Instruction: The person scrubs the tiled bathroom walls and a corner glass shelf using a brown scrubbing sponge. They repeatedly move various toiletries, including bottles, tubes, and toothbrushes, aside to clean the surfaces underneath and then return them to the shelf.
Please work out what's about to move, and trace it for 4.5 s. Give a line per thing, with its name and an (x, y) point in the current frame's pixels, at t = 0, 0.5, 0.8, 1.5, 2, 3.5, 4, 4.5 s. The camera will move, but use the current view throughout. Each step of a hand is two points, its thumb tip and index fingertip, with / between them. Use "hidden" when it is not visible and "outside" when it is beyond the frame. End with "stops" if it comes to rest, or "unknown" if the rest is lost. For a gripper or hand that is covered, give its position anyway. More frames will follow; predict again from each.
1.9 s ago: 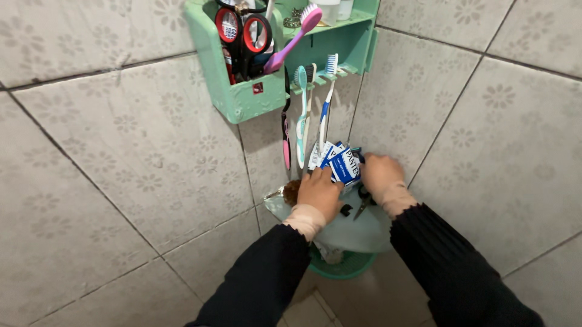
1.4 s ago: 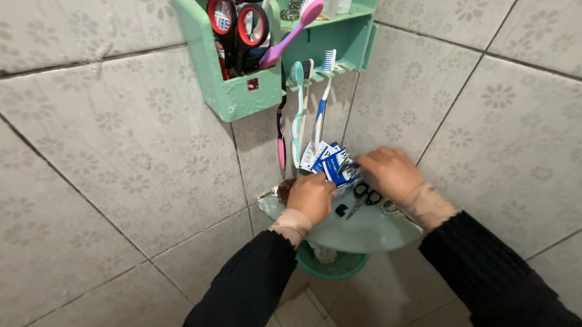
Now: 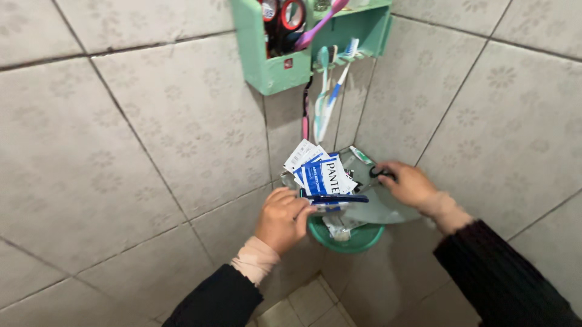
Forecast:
clear tray of blue and white shampoo sachets: (322, 179) (312, 191) (313, 191) (307, 183) (315, 188) (316, 203) (307, 210) (300, 202)
small black-handled scissors: (377, 174) (374, 185) (373, 191) (373, 191) (373, 191) (373, 191) (392, 181) (397, 172)
dark blue razor: (338, 198) (324, 213) (326, 211) (331, 211) (335, 211) (339, 227) (332, 235) (326, 228)
small green and white tube: (361, 155) (358, 159) (356, 161) (310, 201) (317, 206) (314, 224) (308, 233) (302, 225)
left hand: (314, 208)/(307, 205) (302, 223)/(298, 220) (303, 220)/(301, 217) (305, 216)/(300, 211) (308, 221)/(301, 213) (302, 236)/(299, 236) (294, 245)/(289, 245) (288, 236)/(282, 235)
right hand: (381, 178)/(377, 168) (361, 171)/(355, 155) (368, 162)/(364, 157) (326, 198)/(321, 194) (361, 184)/(359, 166) (371, 245)/(366, 222) (412, 187)/(392, 173) (403, 180)/(399, 175)

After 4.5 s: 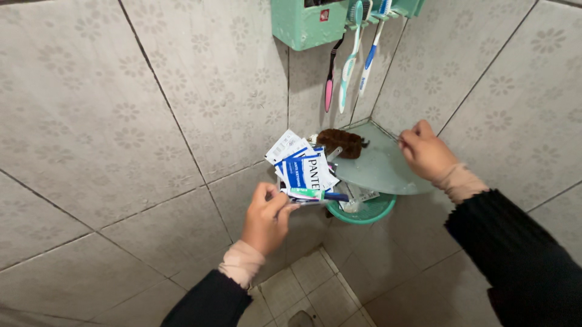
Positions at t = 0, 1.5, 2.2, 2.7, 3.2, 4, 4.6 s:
clear tray of blue and white shampoo sachets: (305, 171) outside outside outside stops
small black-handled scissors: (401, 141) outside outside outside outside outside outside
dark blue razor: (331, 196) outside hidden hidden hidden hidden hidden
small green and white tube: (306, 193) outside outside outside stops
right hand: (405, 150)/(401, 145) outside unknown

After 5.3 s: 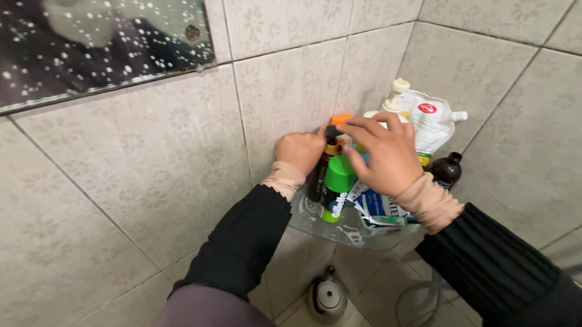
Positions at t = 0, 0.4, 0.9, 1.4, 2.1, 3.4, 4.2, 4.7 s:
teal and white detergent packet: hidden hidden (306, 163) (293, 163) outside hidden hidden hidden
left hand: (317, 138)/(317, 136) (316, 139)/(314, 141) (303, 151)/(296, 148) (283, 155)/(282, 159) outside unknown
right hand: (347, 152)/(342, 130) (348, 158)/(341, 137) (344, 162)/(340, 141) (374, 174)/(370, 152) outside unknown

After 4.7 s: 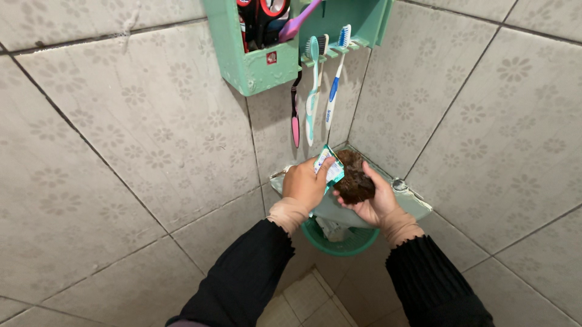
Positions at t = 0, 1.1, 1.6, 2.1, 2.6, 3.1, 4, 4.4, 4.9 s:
brown scrubbing sponge: (354, 178) (349, 184) (397, 194) (400, 194) (123, 314) outside outside outside (102, 305)
teal and white detergent packet: (328, 168) (320, 168) (337, 150) (363, 153) stops
left hand: (333, 159)/(328, 167) (327, 167)/(312, 169) (334, 142)/(329, 136) (349, 166)/(332, 140) outside outside outside outside outside
right hand: (367, 162)/(339, 172) (365, 169)/(338, 181) (420, 184)/(381, 187) (421, 184)/(382, 190) (135, 289)/(109, 314) outside outside outside (122, 282)/(89, 294)

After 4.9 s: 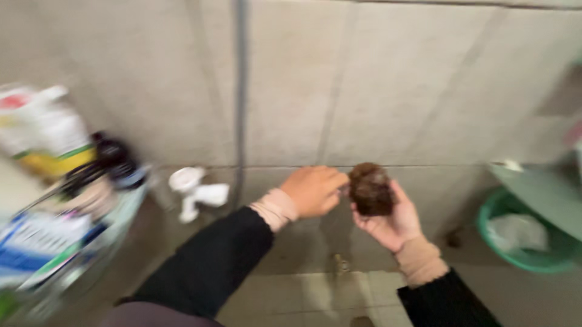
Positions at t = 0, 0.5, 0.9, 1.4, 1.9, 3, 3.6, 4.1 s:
brown scrubbing sponge: (371, 190) outside outside outside outside outside outside outside
left hand: (335, 195)/(342, 183) (549, 181)/(565, 164) (571, 176)/(577, 161) (572, 179)/(573, 165) outside outside outside outside
right hand: (394, 179)/(362, 179) outside outside outside outside outside outside outside

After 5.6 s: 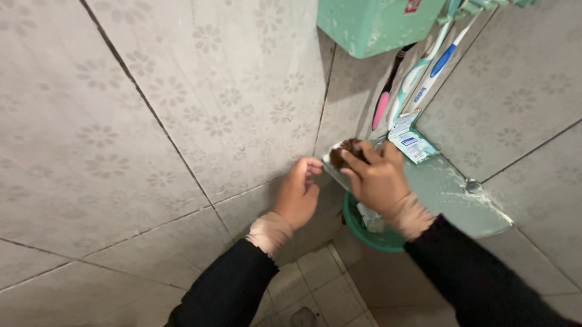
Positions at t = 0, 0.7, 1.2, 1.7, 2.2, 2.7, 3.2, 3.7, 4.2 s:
brown scrubbing sponge: (349, 155) (365, 159) (386, 153) (407, 174) (425, 161) (431, 165) (429, 170) (468, 191) (463, 195)
left hand: (312, 184)/(319, 164) (318, 182)/(324, 162) (337, 173)/(348, 159) (370, 139)/(371, 135) (353, 134)/(354, 128) (347, 129)/(353, 122) (335, 131)/(341, 115) (328, 134)/(329, 124) (321, 138)/(317, 130)
right hand: (345, 172)/(343, 155) (362, 171)/(362, 152) (382, 167)/(382, 149) (408, 194)/(404, 170) (420, 173)/(425, 156) (424, 177)/(430, 159) (418, 180)/(421, 163) (452, 205)/(455, 182) (449, 211)/(461, 195)

